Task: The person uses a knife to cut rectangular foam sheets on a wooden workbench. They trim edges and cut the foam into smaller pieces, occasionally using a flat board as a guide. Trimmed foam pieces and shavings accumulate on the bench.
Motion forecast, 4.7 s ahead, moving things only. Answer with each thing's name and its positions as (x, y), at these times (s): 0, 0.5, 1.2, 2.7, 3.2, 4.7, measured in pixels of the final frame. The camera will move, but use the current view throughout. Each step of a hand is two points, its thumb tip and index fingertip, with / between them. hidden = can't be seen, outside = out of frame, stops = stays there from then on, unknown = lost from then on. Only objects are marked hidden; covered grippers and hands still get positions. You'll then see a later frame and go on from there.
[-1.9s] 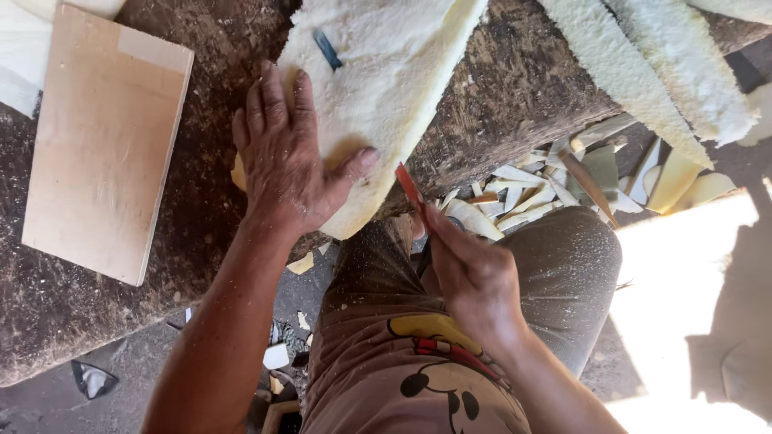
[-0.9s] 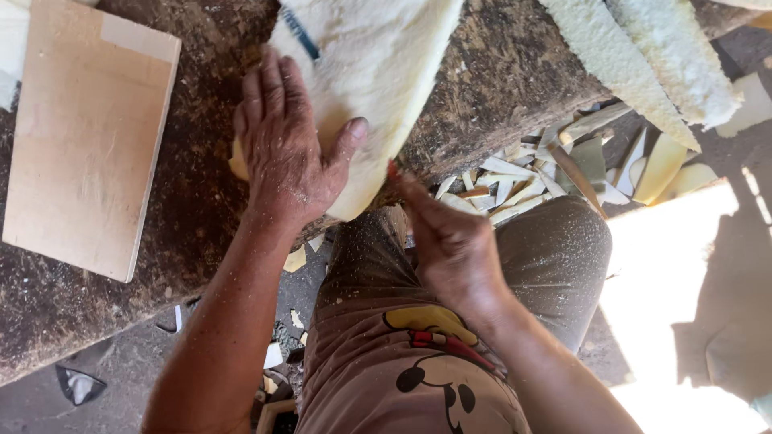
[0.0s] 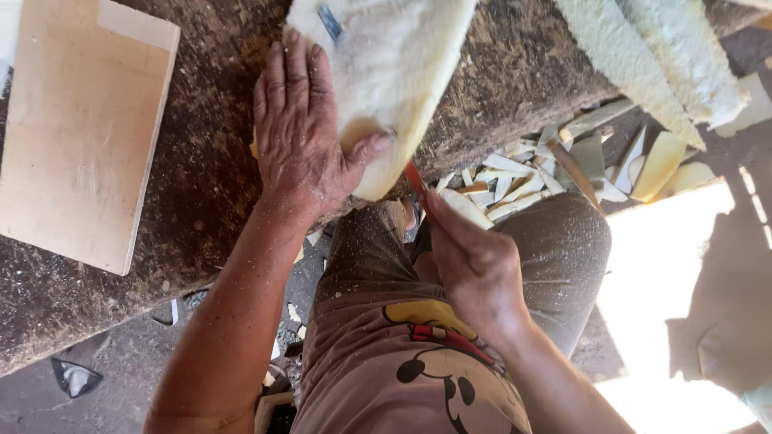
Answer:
blue and red saw blade knife: (410, 172) (404, 170) (395, 188) (372, 176) (416, 155) (378, 181)
white foam sheet: (376, 82) (378, 78) (371, 84) (358, 91) (358, 78) (368, 77)
left hand: (384, 139)/(306, 48) (384, 130)/(306, 44) (349, 105)/(299, 47) (361, 136)/(277, 62) (367, 131)/(307, 67) (402, 115)/(360, 30)
right hand: (429, 224)/(420, 189) (427, 222)/(420, 185) (424, 235)/(412, 200) (416, 233)/(402, 205) (455, 234)/(441, 215) (416, 234)/(396, 214)

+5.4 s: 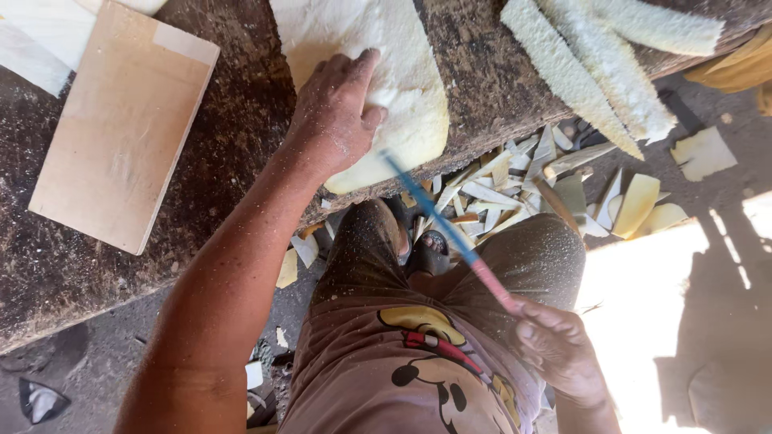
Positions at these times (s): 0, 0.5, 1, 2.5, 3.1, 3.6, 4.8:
blue and red saw blade knife: (449, 231) (515, 175) (507, 179) (515, 167) (596, 181) (581, 197) (589, 168)
thin ragged foam layer: (350, 54) (186, 77) (213, 245) (226, 258) (318, 259) hidden hidden
mottled brown foam slab: hidden hidden outside outside outside outside (377, 53)
left hand: (379, 116)/(369, 53) (163, 132)/(150, 100) (283, 143)/(250, 129) (240, 244)/(217, 218) (323, 123)/(310, 109) outside (230, 52)/(237, 40)
right hand: (529, 330)/(524, 305) (540, 291)/(535, 267) (510, 265)/(505, 259) (513, 247)/(509, 242) (557, 269)/(550, 262) (554, 276)/(552, 268) (561, 253)/(551, 250)

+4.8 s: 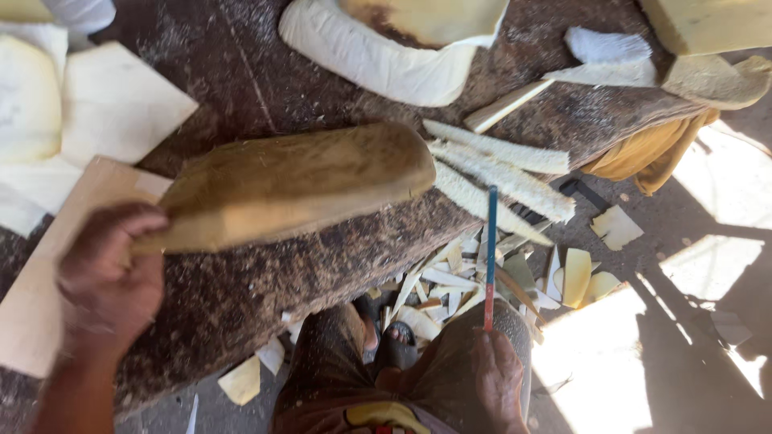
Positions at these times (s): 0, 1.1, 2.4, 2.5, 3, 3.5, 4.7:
blue and red saw blade knife: (491, 257) (490, 255) (491, 254) (483, 256) (470, 252) (404, 227) (357, 186)
mottled brown foam slab: (296, 187) (367, 203) (410, 230) (373, 238) (311, 249) (296, 264) (301, 274)
left hand: (151, 219)/(156, 212) (251, 238)/(205, 220) (311, 279)/(316, 256) (264, 277)/(271, 242) (296, 218)/(263, 186) (381, 239)/(348, 177) (372, 216)/(340, 171)
right hand: (484, 335)/(476, 333) (487, 343)/(484, 337) (473, 340)/(466, 335) (472, 339)/(465, 336) (467, 344)/(465, 333) (450, 322)/(446, 292) (422, 283)/(403, 250)

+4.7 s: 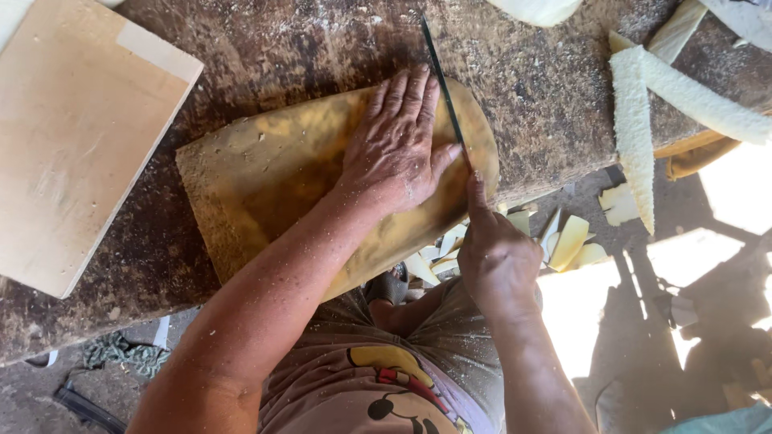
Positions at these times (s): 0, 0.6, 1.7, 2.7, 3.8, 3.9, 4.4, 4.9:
blue and red saw blade knife: (448, 99) (467, 160) (459, 141) (470, 187) (519, 191) (517, 199) (527, 201) (501, 215)
mottled brown foam slab: (332, 187) (354, 187) (336, 188) (336, 184) (313, 130) (281, 116) (275, 143) (347, 121)
left hand: (456, 142)/(429, 74) (457, 138)/(432, 77) (449, 133)/(426, 72) (450, 131)/(427, 68) outside outside (277, 280)/(280, 211) (419, 214)/(401, 155)
right hand: (489, 232)/(483, 191) (499, 270)/(495, 237) (486, 253)/(481, 221) (500, 295)/(496, 265) (511, 319)/(528, 284) (507, 326)/(524, 290) (510, 328)/(524, 290) (497, 338)/(511, 303)

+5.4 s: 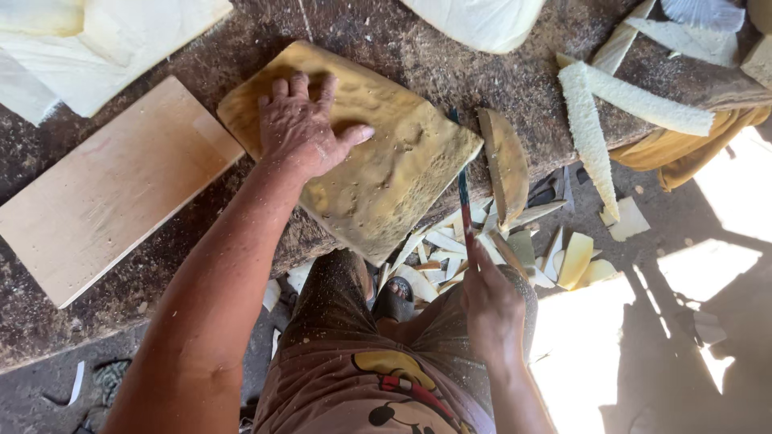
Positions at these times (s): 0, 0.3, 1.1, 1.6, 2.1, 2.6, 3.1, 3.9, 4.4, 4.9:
blue and red saw blade knife: (464, 199) (466, 176) (488, 124) (431, 131) (429, 127) (420, 131) (417, 127) (411, 126) (412, 126) (417, 159)
mottled brown foam slab: (356, 147) (362, 138) (321, 159) (326, 151) (330, 144) (322, 159) (324, 158) (317, 157) (314, 154) (317, 160)
left hand: (365, 129)/(321, 75) (317, 92)/(256, 54) (231, 167)/(198, 139) (423, 132)/(413, 82) (418, 92)/(392, 48) (407, 107)/(394, 60) (402, 104)/(390, 63) (398, 101)/(384, 62) (398, 96)/(385, 57) (396, 93)/(382, 54)
right hand: (476, 273)/(474, 246) (474, 261)/(474, 232) (488, 226)/(486, 209) (447, 245)/(453, 200) (448, 242)/(451, 194) (449, 243)/(445, 198) (443, 230)/(440, 188) (441, 217)/(432, 179) (441, 222)/(431, 181) (443, 239)/(435, 198)

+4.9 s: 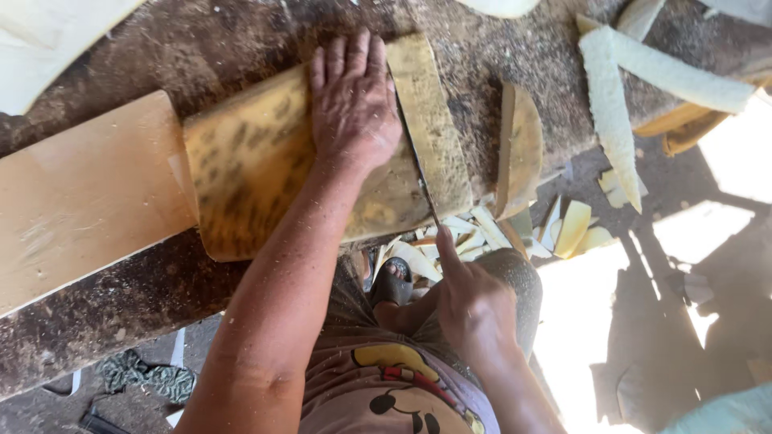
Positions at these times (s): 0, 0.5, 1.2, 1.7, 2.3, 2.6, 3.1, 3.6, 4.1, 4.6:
blue and red saw blade knife: (416, 157) (416, 154) (417, 144) (424, 182) (424, 168) (436, 233) (443, 197) (509, 149) (484, 231) (495, 232)
mottled brown foam slab: (302, 154) (303, 154) (305, 147) (305, 149) (307, 152) (310, 160) (306, 158) (308, 166) (352, 169) (391, 58)
rounded brown foam offcut: (519, 148) (519, 148) (519, 148) (519, 148) (519, 148) (519, 148) (519, 148) (560, 129) (583, 122) (583, 122)
straight brown foam offcut: (431, 125) (431, 125) (431, 125) (431, 125) (431, 125) (431, 125) (431, 125) (488, 88) (523, 94) (523, 94)
left hand: (389, 75)/(372, 27) (386, 76)/(369, 31) (384, 86)/(383, 28) (396, 80)/(399, 32) (407, 84)/(398, 48) (406, 85)/(390, 34) (426, 86)/(383, 28) (415, 100)/(375, 32) (397, 115)/(368, 31) outside
right hand: (446, 246)/(438, 202) (454, 268)/(443, 228) (452, 241)/(438, 206) (461, 276)/(445, 236) (450, 254)/(440, 215) (464, 327)/(457, 280) (481, 302)/(477, 269) (533, 261)/(538, 231) (499, 329)/(495, 307) (500, 318)/(494, 302)

